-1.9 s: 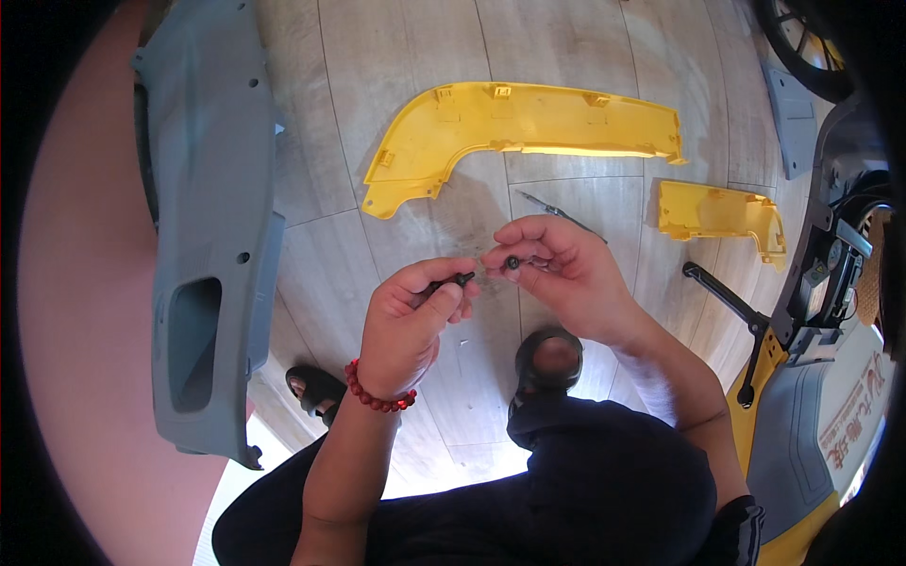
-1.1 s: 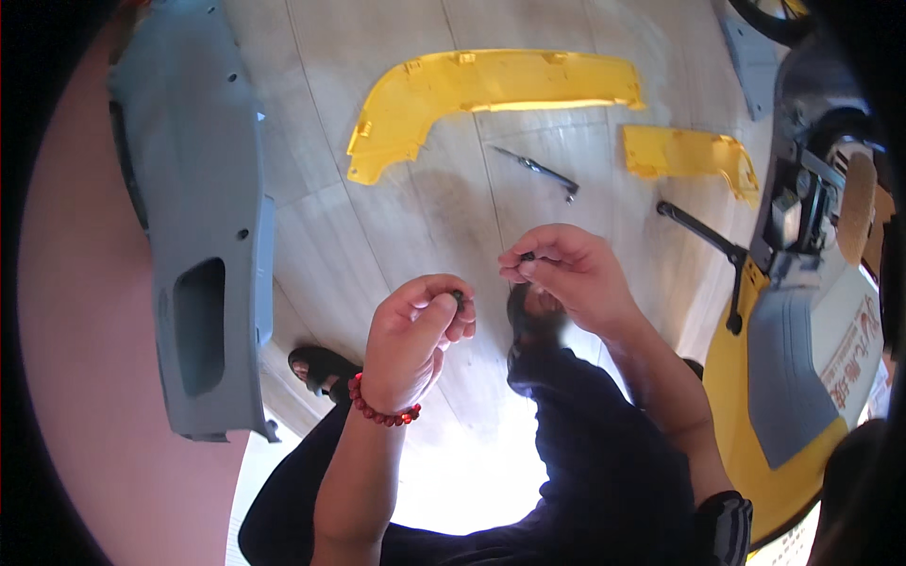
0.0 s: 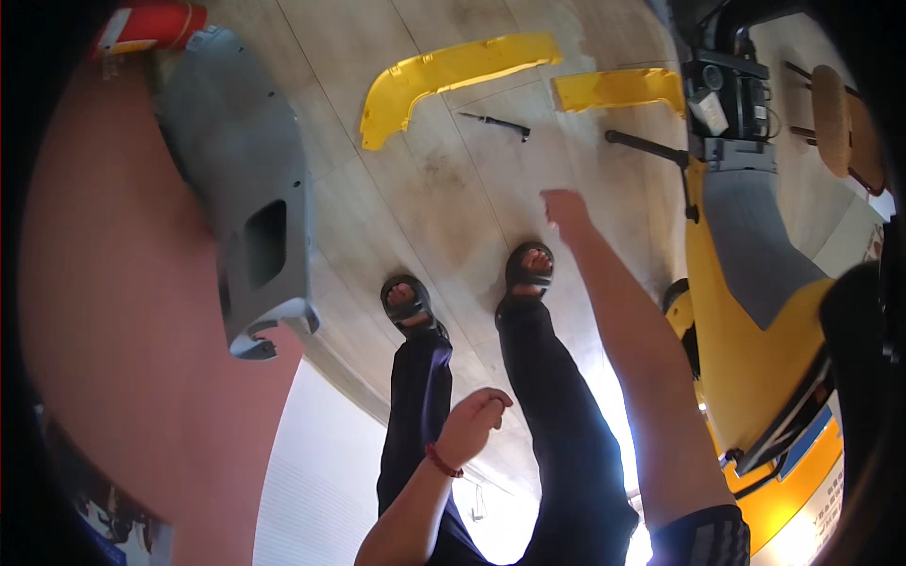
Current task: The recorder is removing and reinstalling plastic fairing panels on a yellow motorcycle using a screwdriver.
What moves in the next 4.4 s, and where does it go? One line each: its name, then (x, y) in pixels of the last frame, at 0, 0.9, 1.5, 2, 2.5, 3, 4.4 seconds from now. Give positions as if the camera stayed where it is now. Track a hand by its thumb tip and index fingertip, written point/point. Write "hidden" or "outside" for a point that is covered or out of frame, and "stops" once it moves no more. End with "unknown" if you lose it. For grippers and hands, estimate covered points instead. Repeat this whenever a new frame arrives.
black-handled screwdriver: (497, 123) (532, 306) (548, 483) (624, 490) (625, 473) (670, 445) (709, 429)
left hand: (497, 402)/(508, 404) (471, 407)/(479, 409) (570, 534)/(573, 516) (675, 545)/(671, 536) (693, 546)/(681, 544) (749, 529)/(733, 545) (758, 497)/(749, 497)
right hand: (540, 199)/(543, 200) (524, 319)/(529, 320) (559, 564)/(551, 559) outside outside outside (715, 540)/(720, 536)

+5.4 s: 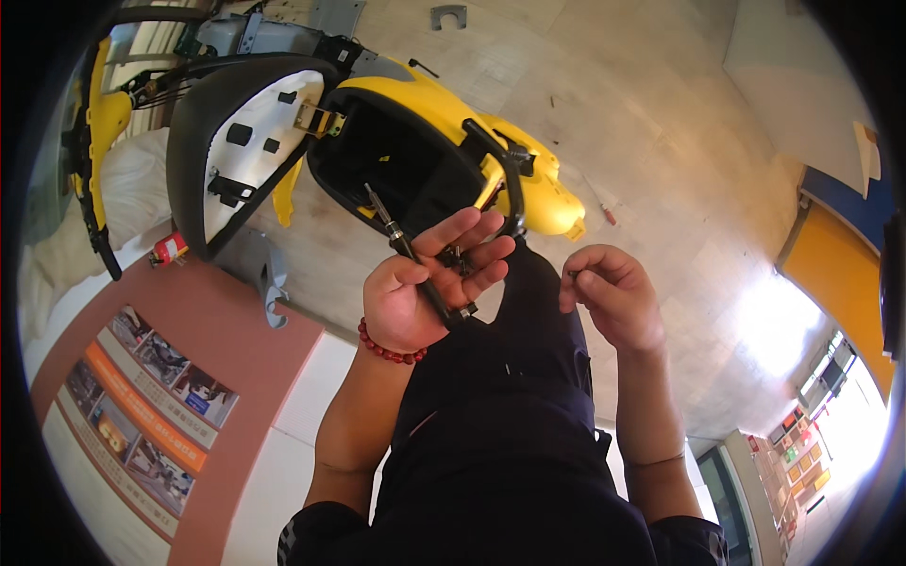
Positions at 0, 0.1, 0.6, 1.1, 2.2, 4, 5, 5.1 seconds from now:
black-handled screwdriver: (411, 255) (435, 264) (466, 298) (457, 305) (453, 224) (432, 251) stops
single black screw: (573, 276) (603, 281) (647, 302) (647, 307) (561, 200) (487, 178) stops
handful of dark screws: (456, 259) (485, 269) (529, 304) (510, 311) hidden hidden hidden hidden
left hand: (419, 268)/(474, 208) (444, 278)/(500, 213) (488, 319)/(549, 237) (475, 319)/(531, 245) (472, 237)/(448, 213) (450, 245)/(441, 244) stops
right hand: (582, 274)/(569, 264) (610, 278)/(596, 268) (653, 297)/(640, 286) (655, 306)/(647, 287) (564, 204)/(559, 197) (480, 195)/(482, 182) stops

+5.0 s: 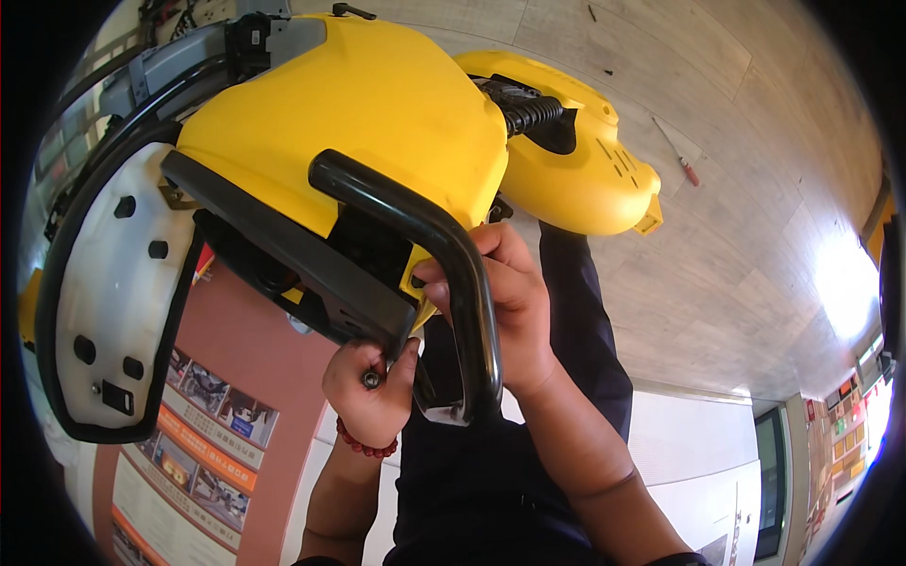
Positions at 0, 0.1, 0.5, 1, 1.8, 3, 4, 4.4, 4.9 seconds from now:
black-handled screwdriver: (372, 376) (371, 377) (372, 376) (374, 376) (374, 374) (362, 374) (429, 320) (368, 355) (387, 455)
left hand: (409, 349)/(384, 364) (410, 349)/(385, 364) (409, 348)/(387, 362) (408, 348)/(387, 359) (409, 348)/(386, 359) (398, 346)/(372, 365) (433, 323)/(413, 326) (384, 371)/(393, 367) (365, 490)/(414, 495)
right hand: (428, 296)/(427, 273) (427, 295)/(428, 273) (419, 296)/(422, 269) (425, 293)/(425, 269) (423, 295)/(421, 276) (437, 291)/(434, 268) (634, 311)/(625, 308) (681, 344)/(668, 336) (498, 492)/(465, 485)

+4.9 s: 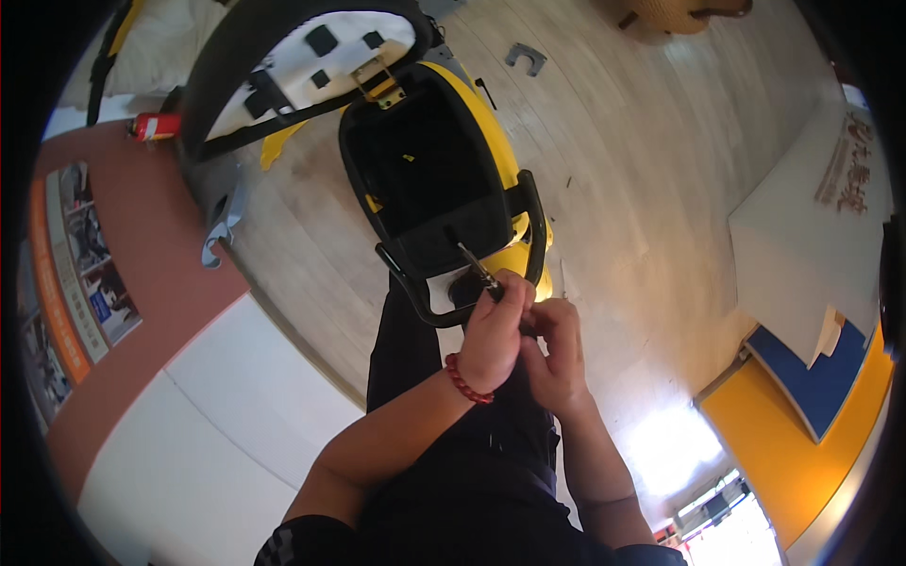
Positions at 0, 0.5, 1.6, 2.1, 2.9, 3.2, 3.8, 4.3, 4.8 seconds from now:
black-handled screwdriver: (494, 287) (597, 263) (572, 239) (551, 233) (576, 264) (608, 323) (628, 347) (629, 312) (592, 233)
left hand: (513, 282)/(522, 299) (553, 309)/(551, 308) (509, 205)/(516, 202) (509, 204)/(519, 202) (483, 225)/(493, 221) (440, 252)/(453, 252) (514, 394)/(522, 393) (517, 378)/(533, 369) (530, 339)/(548, 332)
right hand: (522, 343)/(535, 307) (632, 273)/(623, 269) (605, 232)/(598, 235) (584, 227)/(574, 231) (606, 266)/(600, 270) (620, 329)/(612, 329) (644, 364)/(632, 359) (647, 329)/(631, 328) (622, 238)/(615, 235)

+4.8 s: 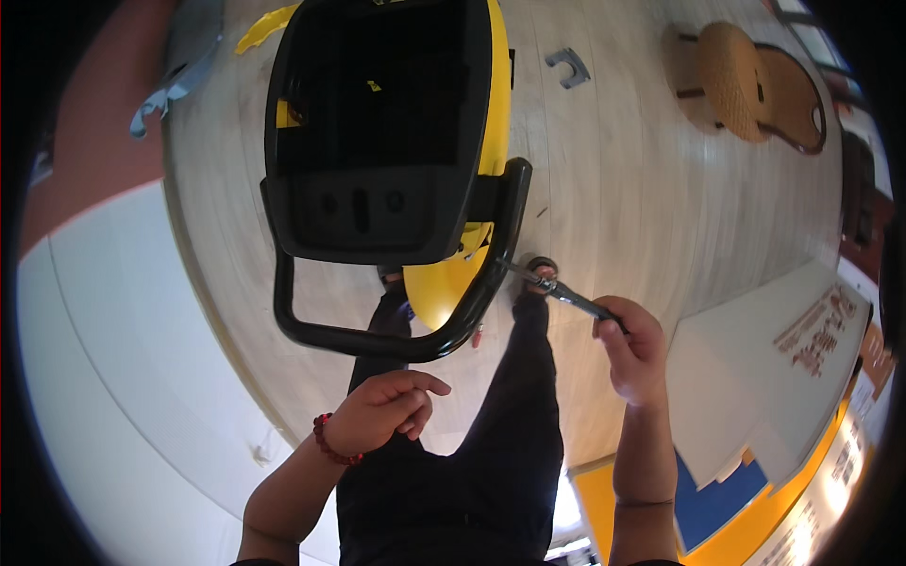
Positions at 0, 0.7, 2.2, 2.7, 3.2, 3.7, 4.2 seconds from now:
black-handled screwdriver: (566, 294) (584, 281) (528, 260) (525, 258) (522, 246) (528, 251) (511, 265)
left hand: (422, 395)/(449, 395) (545, 299)/(553, 279) (509, 268)/(540, 239) (508, 265)/(539, 237) (524, 256)/(545, 235) (515, 250)/(541, 242) (514, 258)/(537, 266)
right hand: (603, 321)/(595, 310) (619, 304)/(611, 291) (584, 284)/(578, 257) (579, 281)/(575, 257) (586, 254)/(564, 259) (576, 267)/(571, 257) (571, 287)/(568, 294)

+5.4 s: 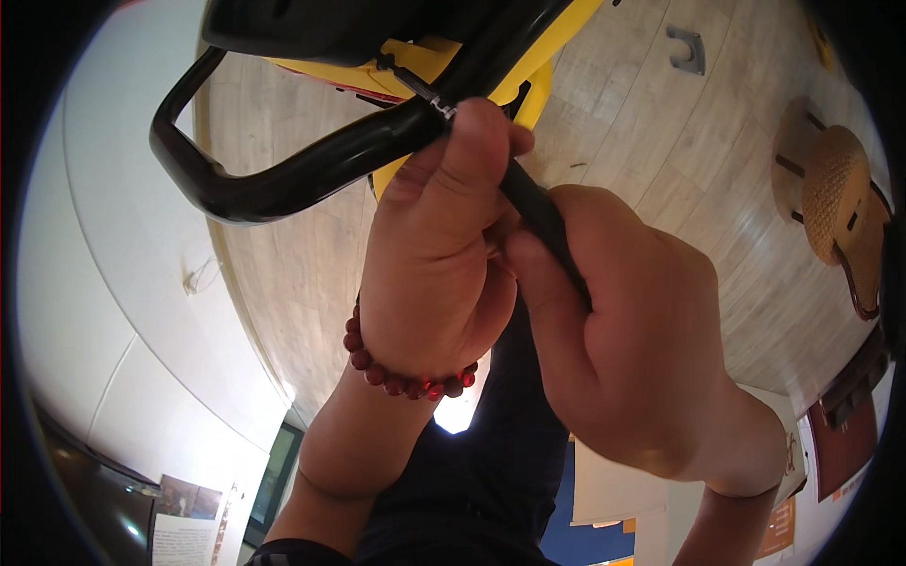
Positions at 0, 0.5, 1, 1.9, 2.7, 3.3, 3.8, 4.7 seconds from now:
black-handled screwdriver: (503, 167) (523, 155) (514, 162) (512, 150) (509, 143) (492, 145) (522, 139) (522, 137)
left hand: (422, 123)/(509, 121) (419, 132)/(522, 123) (412, 132)/(519, 122) (447, 111)/(535, 123) (456, 109)/(526, 131) (437, 106)/(520, 137) (408, 119)/(540, 124) (428, 99)/(543, 115)
right hand: (542, 261)/(545, 249) (569, 203)/(544, 190) (555, 223)/(540, 190) (567, 194)/(553, 240) (568, 181)/(555, 251) (547, 205)/(535, 210) (564, 199)/(559, 245) (571, 177)/(553, 250)

